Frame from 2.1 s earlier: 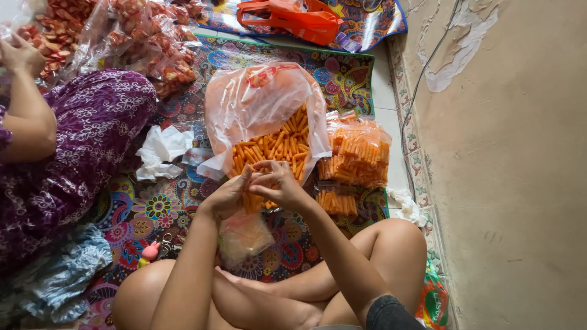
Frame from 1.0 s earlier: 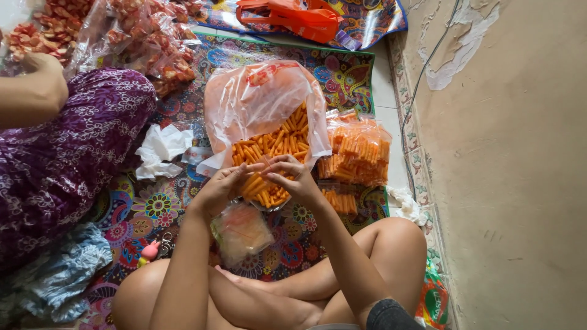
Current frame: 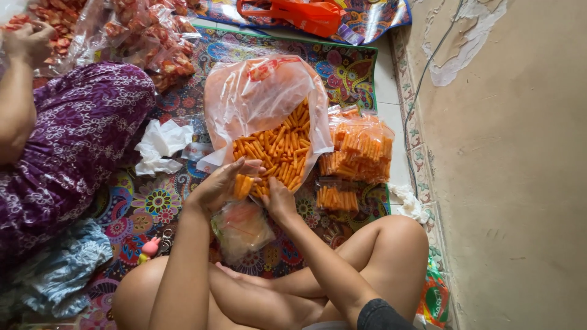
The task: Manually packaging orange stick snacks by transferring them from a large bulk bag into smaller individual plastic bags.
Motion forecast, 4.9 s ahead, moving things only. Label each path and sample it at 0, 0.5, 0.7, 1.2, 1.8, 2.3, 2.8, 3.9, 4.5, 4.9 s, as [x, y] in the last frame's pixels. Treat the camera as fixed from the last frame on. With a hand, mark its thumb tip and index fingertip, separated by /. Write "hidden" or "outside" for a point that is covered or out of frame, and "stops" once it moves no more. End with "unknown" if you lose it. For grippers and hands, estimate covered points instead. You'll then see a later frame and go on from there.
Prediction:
orange snack stick: hidden hidden hidden [270, 161] [254, 174] [246, 176] hidden hidden hidden hidden
left hand: [242, 155]/[257, 162] [237, 150]/[259, 162] [233, 147]/[259, 159] [245, 156]/[261, 166] [251, 162]/[264, 177] [245, 161]/[260, 168] [248, 154]/[261, 168] [226, 147]/[249, 154] [234, 151]/[251, 158] [241, 156]/[256, 168]
right hand: [263, 196]/[268, 187] [263, 192]/[263, 181] [262, 194]/[262, 181] [274, 150]/[277, 146] [256, 163]/[259, 161] [252, 163]/[249, 164] [256, 158]/[246, 173] [255, 178]/[256, 175] [246, 180]/[249, 177] [261, 150]/[268, 148]

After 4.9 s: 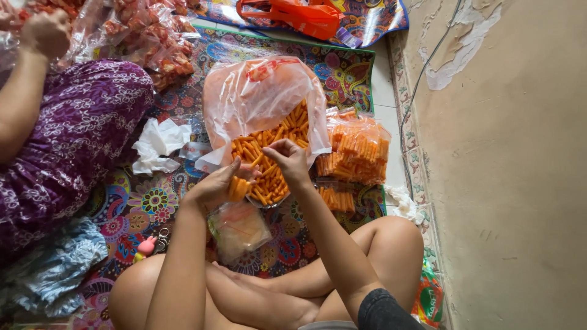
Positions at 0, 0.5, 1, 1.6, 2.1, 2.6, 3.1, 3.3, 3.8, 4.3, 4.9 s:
small clear plastic snack bag: [239, 186] [249, 225] [246, 221] [244, 210] [254, 186] [265, 181] [266, 184] [269, 180] [259, 182] stops
orange snack stick: [258, 159] [256, 171] [283, 202] [284, 206] [274, 185] hidden hidden hidden hidden hidden hidden
left hand: [240, 155]/[255, 167] [248, 170]/[256, 175] [234, 233]/[230, 231] [242, 205]/[238, 211] [243, 178]/[244, 184] [259, 174]/[251, 177] [261, 179]/[262, 182] [260, 179]/[252, 186] [252, 177]/[248, 185] [245, 171]/[245, 179] [248, 172]/[246, 179]
right hand: [260, 149]/[266, 147] [256, 160]/[263, 160] [285, 189]/[291, 191] [287, 192]/[289, 190] [265, 178]/[266, 172] [273, 178]/[273, 181] [265, 184]/[266, 185] [272, 174]/[278, 174] [283, 175]/[274, 170] [266, 157]/[267, 147] [256, 169]/[253, 166]

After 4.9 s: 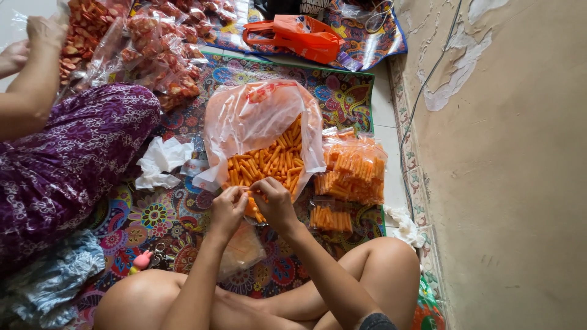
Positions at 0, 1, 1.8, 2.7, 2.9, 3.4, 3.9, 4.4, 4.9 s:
small clear plastic snack bag: [253, 207] [253, 208] [254, 197] [258, 208] [258, 209] [260, 206] [290, 195] [322, 220] [328, 218]
left hand: [246, 195]/[244, 202] [247, 190]/[248, 199] [244, 188]/[252, 180] [265, 200]/[264, 193] [264, 200]/[260, 197] [252, 193]/[251, 192] [242, 191]/[243, 190] [240, 241]/[237, 233] [225, 248]/[223, 251]
right hand: [253, 193]/[250, 190] [240, 202]/[245, 199] [262, 190]/[257, 183] [265, 195]/[263, 194] [261, 200]/[260, 199] [265, 198]/[265, 199] [300, 184]/[297, 188] [328, 208]/[333, 215] [274, 239]/[276, 237]

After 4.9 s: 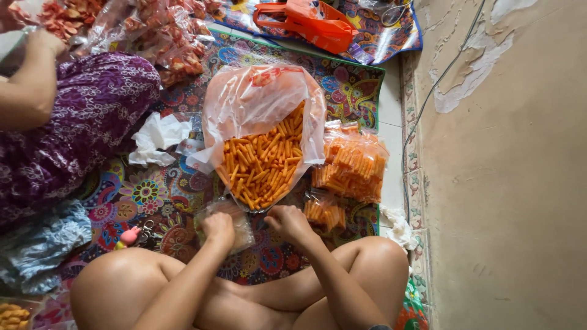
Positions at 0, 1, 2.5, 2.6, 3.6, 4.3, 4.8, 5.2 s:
small clear plastic snack bag: [229, 227] [254, 212] [257, 210] [259, 212] [262, 205] [247, 178] stops
left hand: [219, 226]/[217, 229] [258, 206]/[259, 204] [256, 206]/[250, 216] [258, 209]/[255, 215] [266, 210]/[265, 189] [257, 188]/[247, 161] stops
right hand: [267, 220]/[269, 219] [261, 203]/[260, 199] [268, 200]/[265, 204] [263, 207]/[262, 211] [270, 195]/[267, 201] [281, 172]/[285, 170] [269, 170]/[280, 160] [269, 164]/[272, 155]

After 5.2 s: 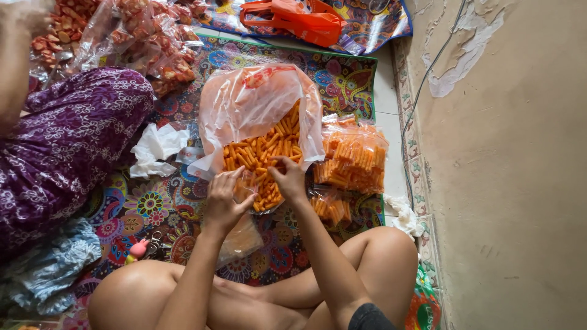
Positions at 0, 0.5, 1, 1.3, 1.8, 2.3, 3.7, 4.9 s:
small clear plastic snack bag: [245, 188] [247, 189] [249, 189] [250, 190] [250, 181] [251, 182] [243, 201] [224, 199]
orange snack stick: [263, 169] [259, 179] [256, 182] [255, 181] [253, 178] [250, 183] [246, 209] [223, 203]
left hand: [255, 195]/[244, 167] [260, 199]/[250, 170] [265, 200]/[255, 170] [258, 192]/[250, 167] [239, 181]/[251, 171] [236, 178]/[247, 170] [201, 168]/[257, 181] [205, 169]/[233, 170]
right hand: [267, 169]/[269, 160] [265, 181]/[264, 169] [262, 183]/[260, 168] [253, 192]/[256, 179] [262, 181]/[264, 171] [262, 188]/[261, 176] [264, 197]/[260, 198] [262, 181]/[252, 178]

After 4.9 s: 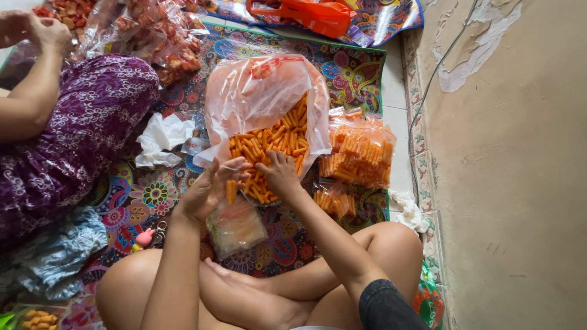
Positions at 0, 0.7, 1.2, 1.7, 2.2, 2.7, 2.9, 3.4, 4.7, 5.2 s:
small clear plastic snack bag: [231, 186] [246, 203] [251, 207] [255, 205] [248, 198] [247, 198] [230, 184] [221, 180] [234, 195] [235, 195]
orange snack stick: [230, 191] [246, 208] [250, 212] [256, 213] [249, 206] hidden hidden hidden hidden hidden
orange snack sticks: hidden [275, 173] [269, 186] [252, 194] [245, 189] [245, 203] [230, 189] [221, 185] hidden hidden
orange snack sticks: hidden hidden hidden hidden hidden hidden hidden hidden [241, 173] [232, 182]
left hand: [213, 156]/[241, 158] [250, 174]/[261, 183] [255, 179]/[269, 193] [253, 172]/[272, 178] [239, 160]/[267, 172] [241, 159]/[265, 172] [211, 149]/[243, 153] [193, 145]/[232, 148] [234, 163]/[249, 172] [236, 160]/[255, 170]
right hand: [269, 170]/[259, 166] [279, 177]/[283, 166] [274, 181]/[275, 175] [255, 187]/[254, 182] [261, 171]/[255, 175] [261, 162]/[253, 161] [285, 155]/[282, 154] [272, 176]/[268, 167] [245, 164]/[246, 156] [238, 174]/[236, 169]

